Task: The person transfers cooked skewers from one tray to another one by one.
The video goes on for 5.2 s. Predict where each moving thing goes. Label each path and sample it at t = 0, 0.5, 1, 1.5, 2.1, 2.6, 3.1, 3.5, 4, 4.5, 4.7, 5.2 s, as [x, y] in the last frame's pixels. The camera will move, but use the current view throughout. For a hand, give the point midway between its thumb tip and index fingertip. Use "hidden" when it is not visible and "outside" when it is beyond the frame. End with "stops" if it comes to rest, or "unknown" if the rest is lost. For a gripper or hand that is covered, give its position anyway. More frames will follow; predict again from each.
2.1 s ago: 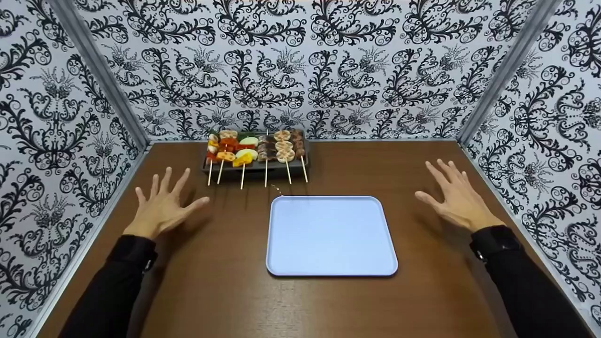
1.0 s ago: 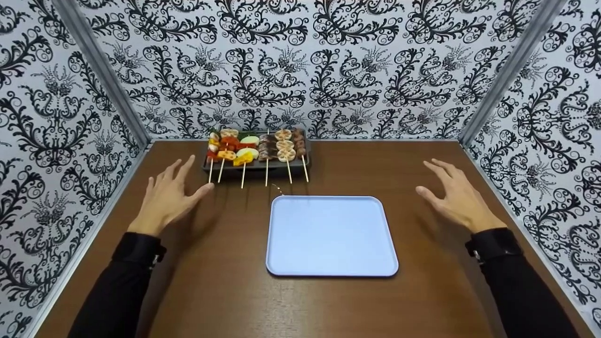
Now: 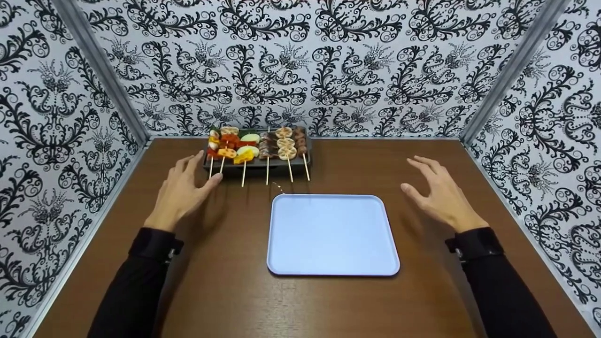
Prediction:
right hand: [408, 176] [397, 176] [387, 176] [382, 176] [374, 177] [365, 177] [360, 180] [359, 180] [354, 183] [347, 189] stops

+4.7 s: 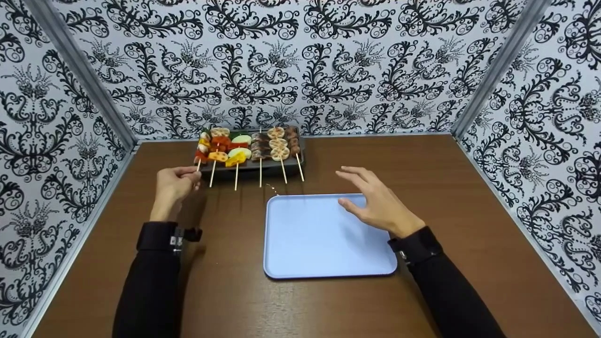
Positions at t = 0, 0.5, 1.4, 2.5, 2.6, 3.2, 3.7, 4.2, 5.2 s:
skewer with green, yellow and red peppers and white mushrooms: [203, 149] [201, 145] [205, 142] [225, 144] [227, 143] [238, 146] [250, 150] [266, 156] [298, 175]
left hand: [201, 174] [198, 172] [200, 172] [216, 175] [217, 175] [228, 180] [239, 187] [253, 193] [284, 212]
right hand: [341, 190] [344, 188] [356, 187] [380, 197] [381, 199] [382, 205] [380, 217] stops

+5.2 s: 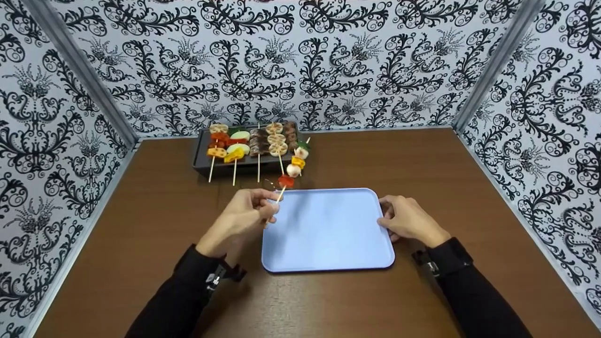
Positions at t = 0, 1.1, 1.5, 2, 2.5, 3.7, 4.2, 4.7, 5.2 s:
skewer with green, yellow and red peppers and white mushrooms: [294, 170] [324, 199] [330, 204] [339, 209] [350, 210] [368, 219] [374, 217] stops
left hand: [281, 207] [313, 234] [319, 238] [331, 245] [348, 248] [377, 259] [386, 260] [385, 264] [379, 263]

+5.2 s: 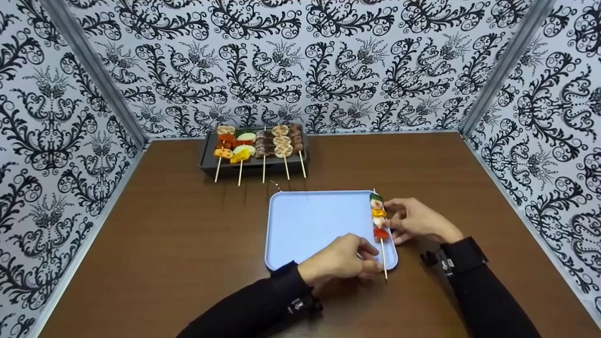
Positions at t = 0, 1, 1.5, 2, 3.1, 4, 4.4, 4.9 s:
left hand: [382, 264] [320, 206] [285, 179] [261, 167] [215, 160] [222, 174] stops

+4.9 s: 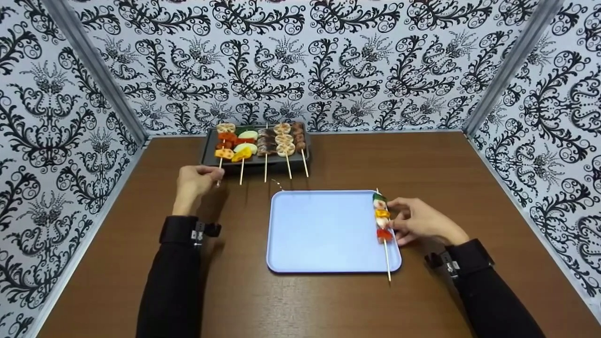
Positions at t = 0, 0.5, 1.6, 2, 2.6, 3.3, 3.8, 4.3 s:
skewer with lotus root slices and red-orange pieces: [225, 143] [225, 144] [226, 145] [225, 144] [222, 141] [232, 135] [249, 133] [269, 136]
left hand: [224, 174] [224, 175] [225, 174] [224, 173] [221, 172] [231, 168] [246, 167] [262, 172]

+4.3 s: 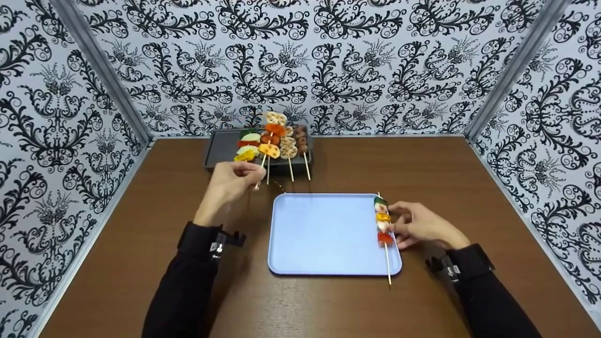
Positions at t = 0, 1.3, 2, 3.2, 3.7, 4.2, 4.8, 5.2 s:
skewer with lotus root slices and red-orange pieces: [272, 139] [308, 155] [325, 170] [341, 194] [347, 205] [356, 215] [358, 220] [363, 223]
left hand: [264, 174] [298, 193] [315, 207] [334, 233] [343, 245] [354, 257] [361, 264] [366, 269]

